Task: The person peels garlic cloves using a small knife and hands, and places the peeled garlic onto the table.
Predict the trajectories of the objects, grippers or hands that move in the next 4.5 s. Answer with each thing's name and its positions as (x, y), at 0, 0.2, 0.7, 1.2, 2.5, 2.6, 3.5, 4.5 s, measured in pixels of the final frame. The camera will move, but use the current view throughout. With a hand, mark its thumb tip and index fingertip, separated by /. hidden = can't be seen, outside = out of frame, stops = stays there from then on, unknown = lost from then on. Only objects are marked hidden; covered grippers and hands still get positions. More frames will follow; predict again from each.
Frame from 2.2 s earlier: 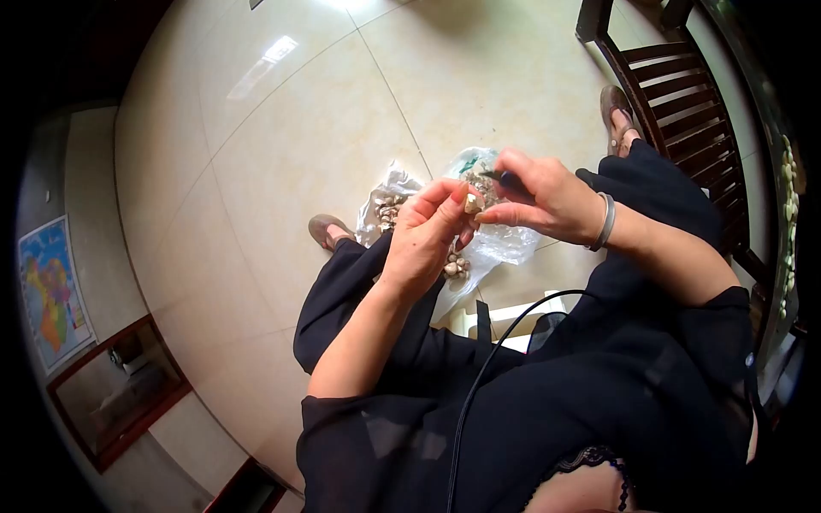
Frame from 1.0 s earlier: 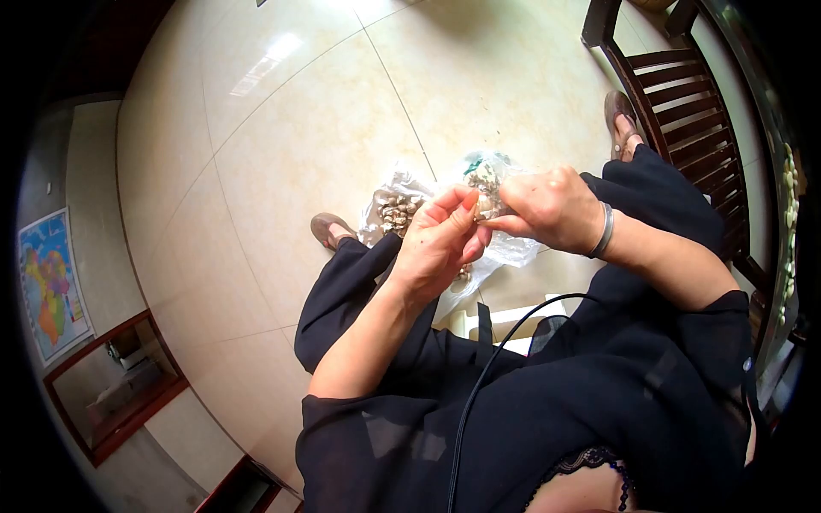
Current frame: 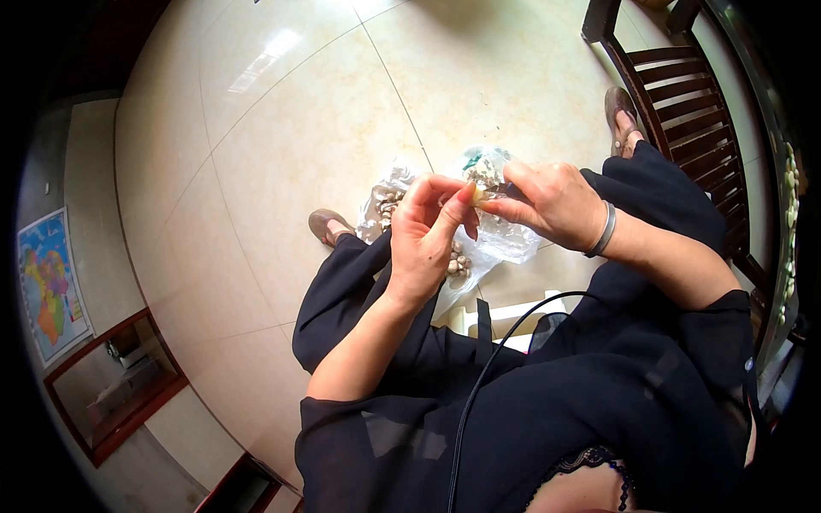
garlic clove: (477, 196) (480, 198) (481, 194) (476, 194) (481, 200) (481, 200) (464, 186) (482, 214)
left hand: (466, 196)/(471, 194) (471, 197)/(474, 196) (469, 198)/(481, 184) (457, 196)/(467, 184) (472, 203)/(489, 181) (474, 205)/(489, 183) (451, 189)/(454, 172) (471, 211)/(472, 201)
right hand: (492, 209)/(518, 189) (492, 209)/(518, 189) (494, 205)/(523, 192) (487, 226)/(511, 206) (491, 213)/(518, 192) (494, 212)/(518, 194) (494, 231)/(522, 214) (497, 215)/(515, 203)

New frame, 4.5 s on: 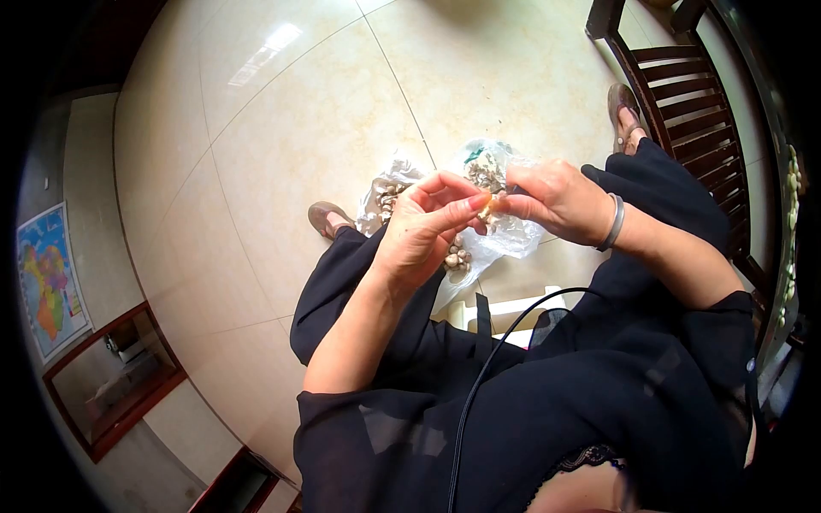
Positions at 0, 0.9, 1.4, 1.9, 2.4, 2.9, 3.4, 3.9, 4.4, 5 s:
small knife with dark blue handle: hidden (506, 199) (507, 195) (508, 191) (509, 187) (527, 188) (513, 206) (517, 212) (522, 216) (523, 227)
garlic clove: (486, 205) (493, 208) (475, 191) hidden hidden hidden hidden (486, 238) stops
left hand: (475, 202)/(476, 192) (479, 211)/(485, 199) (461, 188)/(468, 172) (469, 194)/(480, 166) (470, 182)/(475, 189) (495, 222)/(494, 219) (489, 219)/(490, 215) (490, 241)/(493, 227) (487, 229)/(501, 223) (486, 237)/(498, 222)
right hand: (501, 207)/(519, 196) (500, 221)/(518, 203) (494, 222)/(518, 197) (499, 227)/(516, 205) (505, 199)/(510, 193) (532, 196)/(540, 187) (509, 217)/(528, 203) (518, 228)/(530, 212) (517, 225)/(537, 224) (518, 243)/(539, 233)

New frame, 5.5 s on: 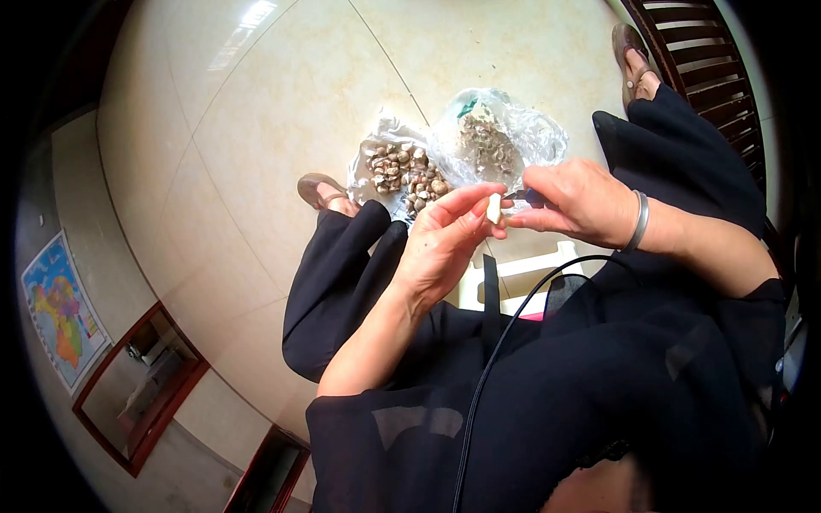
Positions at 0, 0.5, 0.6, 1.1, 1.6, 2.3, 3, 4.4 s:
small knife with dark blue handle: (527, 196) (523, 198) (521, 198) (519, 199) (516, 196) (520, 201) (513, 200) (531, 162)
right hand: (520, 220)/(543, 197) (519, 224)/(540, 197) (518, 223)/(539, 196) (512, 224)/(540, 196) (512, 228)/(532, 202) (514, 229)/(525, 211) (509, 238)/(538, 207) (517, 192)/(517, 194)

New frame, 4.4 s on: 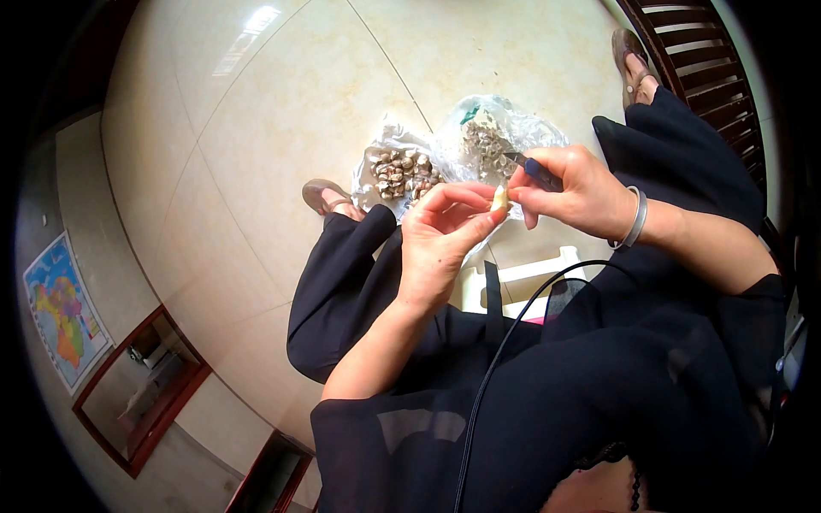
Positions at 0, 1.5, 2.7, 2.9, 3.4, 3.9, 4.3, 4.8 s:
small knife with dark blue handle: (531, 167) (526, 191) (536, 180) hidden hidden hidden (528, 164) (503, 156)
garlic clove: (500, 199) (491, 201) (486, 191) (600, 99) hidden hidden hidden hidden
left hand: (497, 216)/(488, 201) (484, 203)/(477, 195) (467, 190)/(479, 165) (563, 84)/(564, 70) unknown
right hand: (518, 196)/(518, 198) (514, 208)/(518, 206) (527, 199)/(538, 193) (541, 204)/(537, 194) (540, 190)/(522, 173) (591, 196)/(575, 186) (530, 184)/(535, 173) (512, 169)/(516, 157)

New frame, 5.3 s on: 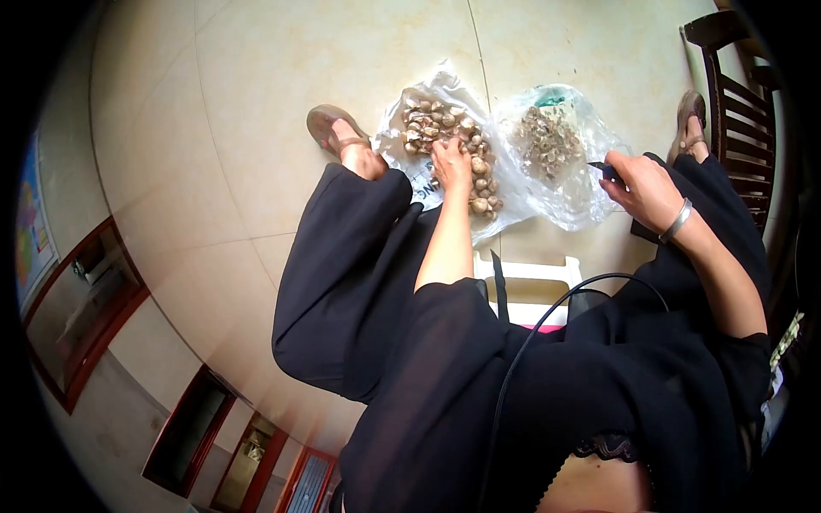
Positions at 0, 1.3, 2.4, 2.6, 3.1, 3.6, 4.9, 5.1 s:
left hand: (467, 157)/(459, 141) (444, 156)/(442, 143) (428, 163)/(420, 157) (439, 162)/(429, 158) (422, 159)/(421, 169) (440, 161)/(426, 161) (444, 156)/(438, 153) (433, 157)/(434, 153)

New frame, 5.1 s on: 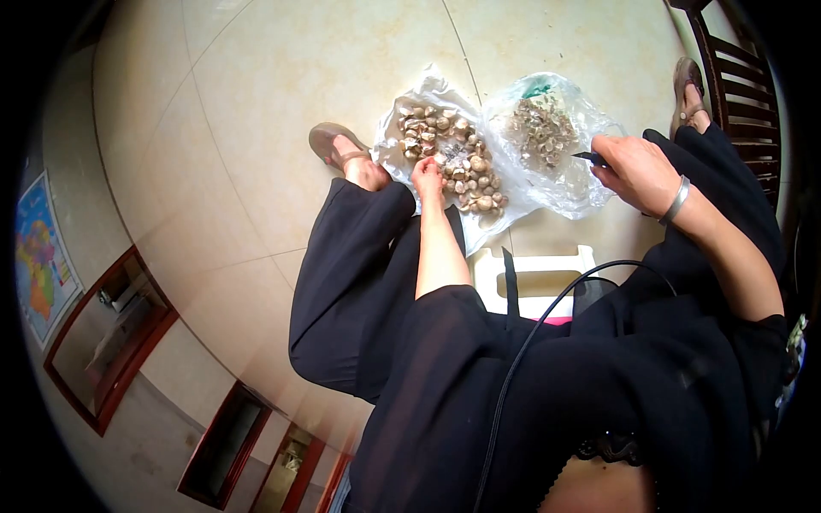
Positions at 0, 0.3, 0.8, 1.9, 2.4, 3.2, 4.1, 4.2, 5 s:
small knife with dark blue handle: (593, 158) (593, 159) (588, 170) hidden hidden hidden (792, 209) (760, 210) (710, 214)
handful of unpeeled garlic cloves: (437, 160) (435, 161) (427, 158) hidden (647, 76) (641, 66) (679, 157) (678, 185) (658, 187)
left hand: (433, 160)/(433, 157) (423, 157)/(433, 153) (413, 154)/(415, 139) (668, 132)/(641, 160) (652, 39)/(656, 55) (649, 45)/(647, 58) (690, 136)/(684, 142) (688, 165)/(684, 162) (658, 175)/(658, 168)
right hand: (601, 169)/(608, 159) (601, 171)/(608, 159) (594, 181)/(605, 166) (633, 175)/(622, 154) unknown

